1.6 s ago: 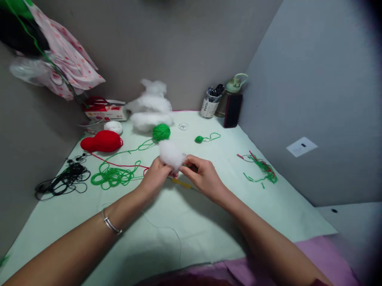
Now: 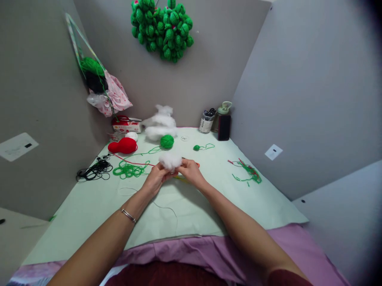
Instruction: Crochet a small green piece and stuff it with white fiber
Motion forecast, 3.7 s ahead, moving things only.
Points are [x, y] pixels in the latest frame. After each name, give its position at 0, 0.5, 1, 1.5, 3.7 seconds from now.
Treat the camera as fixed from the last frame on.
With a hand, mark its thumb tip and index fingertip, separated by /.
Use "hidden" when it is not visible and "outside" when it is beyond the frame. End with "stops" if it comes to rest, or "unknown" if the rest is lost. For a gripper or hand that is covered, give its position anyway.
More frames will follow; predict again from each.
small wad of white fiber: [171, 162] [165, 164] [171, 158] [164, 164] [171, 179]

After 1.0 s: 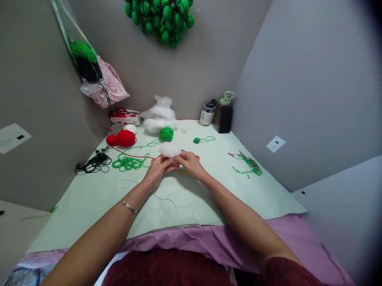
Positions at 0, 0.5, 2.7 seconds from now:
small wad of white fiber: [170, 150] [163, 156] [170, 171]
left hand: [174, 156]/[175, 153] [169, 154]/[167, 149] [171, 154]/[170, 150]

